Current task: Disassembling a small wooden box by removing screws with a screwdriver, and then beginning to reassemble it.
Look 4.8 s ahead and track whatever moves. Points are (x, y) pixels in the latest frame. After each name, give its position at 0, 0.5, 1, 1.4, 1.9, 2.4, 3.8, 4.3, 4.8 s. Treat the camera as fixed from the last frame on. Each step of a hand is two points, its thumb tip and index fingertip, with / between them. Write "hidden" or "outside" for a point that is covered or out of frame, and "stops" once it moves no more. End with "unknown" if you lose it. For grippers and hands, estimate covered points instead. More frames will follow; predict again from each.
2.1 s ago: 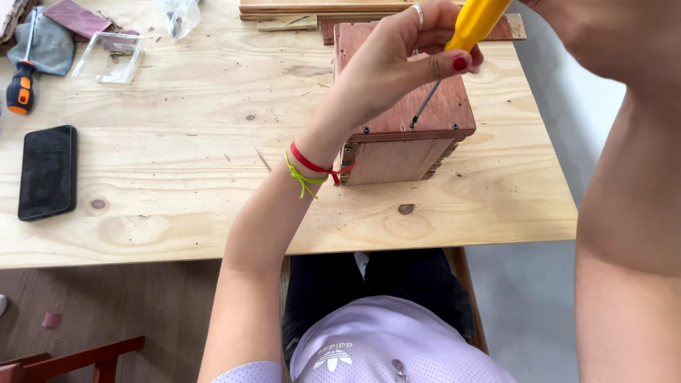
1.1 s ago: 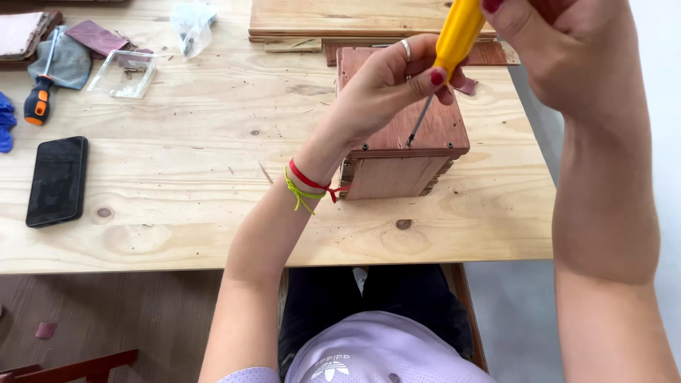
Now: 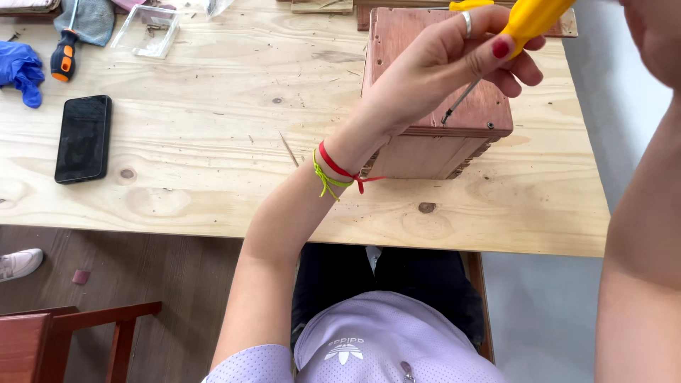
large yellow screwdriver: (516, 34) (516, 20) (516, 27) (524, 15) outside (436, 46) (578, 42) (562, 48) (578, 58)
small dark screw: (444, 121) (444, 121) (444, 121) (444, 121) (448, 113) (452, 105) hidden hidden hidden
left hand: (507, 42)/(538, 38) (515, 30)/(547, 15) (511, 38)/(539, 27) (516, 36)/(551, 36) outside (425, 73)/(413, 47) (572, 64)/(535, 81) (558, 66)/(527, 82) (538, 83)/(553, 95)

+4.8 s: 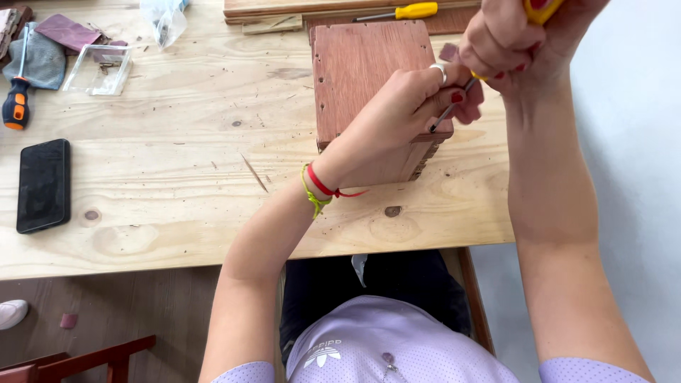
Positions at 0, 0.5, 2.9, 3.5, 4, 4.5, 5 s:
large yellow screwdriver: (483, 70) (467, 56) (489, 54) (493, 54) (477, 51) (486, 66) (426, 38)
small dark screw: (433, 130) (433, 130) (433, 130) (433, 130) (433, 130) (433, 130) (457, 110)
left hand: (457, 94)/(472, 105) (437, 98)/(459, 106) (479, 96)/(451, 93) (468, 94)/(484, 100) (461, 96)/(469, 92) (463, 105)/(473, 109) (409, 80)/(417, 71)
right hand: outside/(532, 32) outside/(567, 380) outside (528, 16)/outside outside outside/(526, 9) (425, 125)/(437, 123)

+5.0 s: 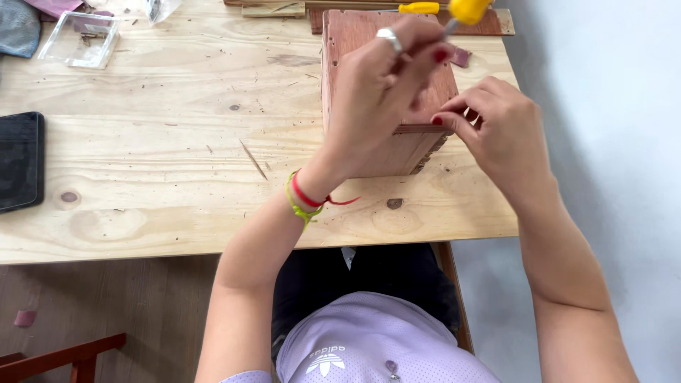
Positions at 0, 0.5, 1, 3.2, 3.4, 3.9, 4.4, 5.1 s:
large yellow screwdriver: (464, 13) (395, 113) (377, 90) (370, 35) (374, 37) (383, 29) (370, 30) (272, 27)
small dark screw: (464, 102) (480, 87) hidden hidden hidden hidden hidden hidden
left hand: (442, 56)/(450, 48) (350, 134)/(371, 123) (344, 114)/(358, 112) (380, 97)/(393, 50) (366, 84)/(383, 90) (367, 94)/(379, 93) (361, 95)/(365, 94) (323, 88)/(286, 92)
right hand: (437, 111)/(449, 110) (483, 75)/(473, 73) (504, 24)/(500, 14) outside outside outside unknown

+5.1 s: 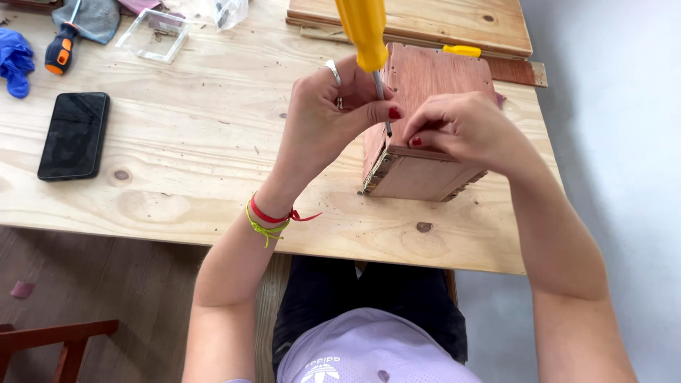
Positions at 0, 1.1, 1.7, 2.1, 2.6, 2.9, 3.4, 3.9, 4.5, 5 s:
large yellow screwdriver: (370, 51) (397, 53) (356, 55) (386, 33) (471, 46) (470, 66) (540, 209) (568, 243) (561, 251) (565, 223)
small wooden box: (420, 172) (420, 172) (420, 172) (420, 172) (420, 172) (420, 172) (420, 172) (429, 115) (440, 60) (443, 130)
reddish wooden lid panel: (438, 91) (438, 91) (461, 88) (485, 80) (581, 127) (534, 154) (527, 152) (534, 162) stops
small dark screw: hidden (531, 97) hidden hidden hidden (481, 96) (481, 96) (481, 96) (481, 96) hidden
left hand: (401, 110)/(370, 108) (385, 97)/(381, 117) (385, 106)/(379, 76) (414, 76)/(406, 46) (484, 107)/(452, 124) (470, 129)/(441, 141) (495, 222)/(495, 220) (459, 176)/(439, 144) (431, 4)/(401, 44) (414, 74)/(424, 89)
right hand: (413, 143)/(409, 140) (522, 87)/(516, 81) (560, 96)/(488, 79) (571, 86)/(534, 59) (632, 143)/(644, 115) (573, 160)/(579, 139) (557, 184)/(551, 170) (608, 248)/(568, 241) (605, 266)/(562, 246) (605, 244)/(574, 216)

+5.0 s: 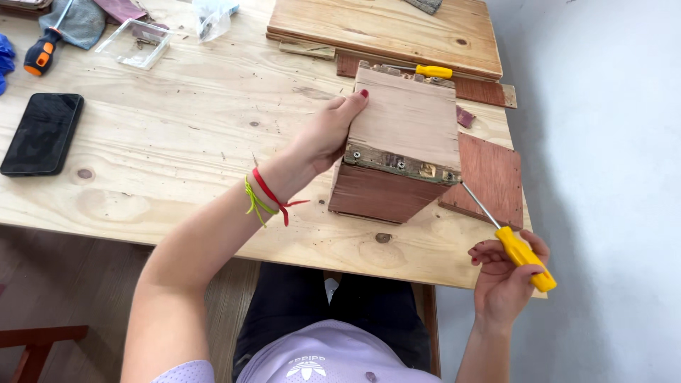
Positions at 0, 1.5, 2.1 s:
large yellow screwdriver: (511, 243) (478, 93) (468, 92)
small wooden box: (398, 147) (383, 158) (383, 158)
left hand: (365, 93)/(377, 107) (416, 132)/(419, 151) (417, 136)/(420, 149)
right hand: (544, 264)/(521, 236) (492, 65)/(481, 79) (493, 47)/(487, 53)

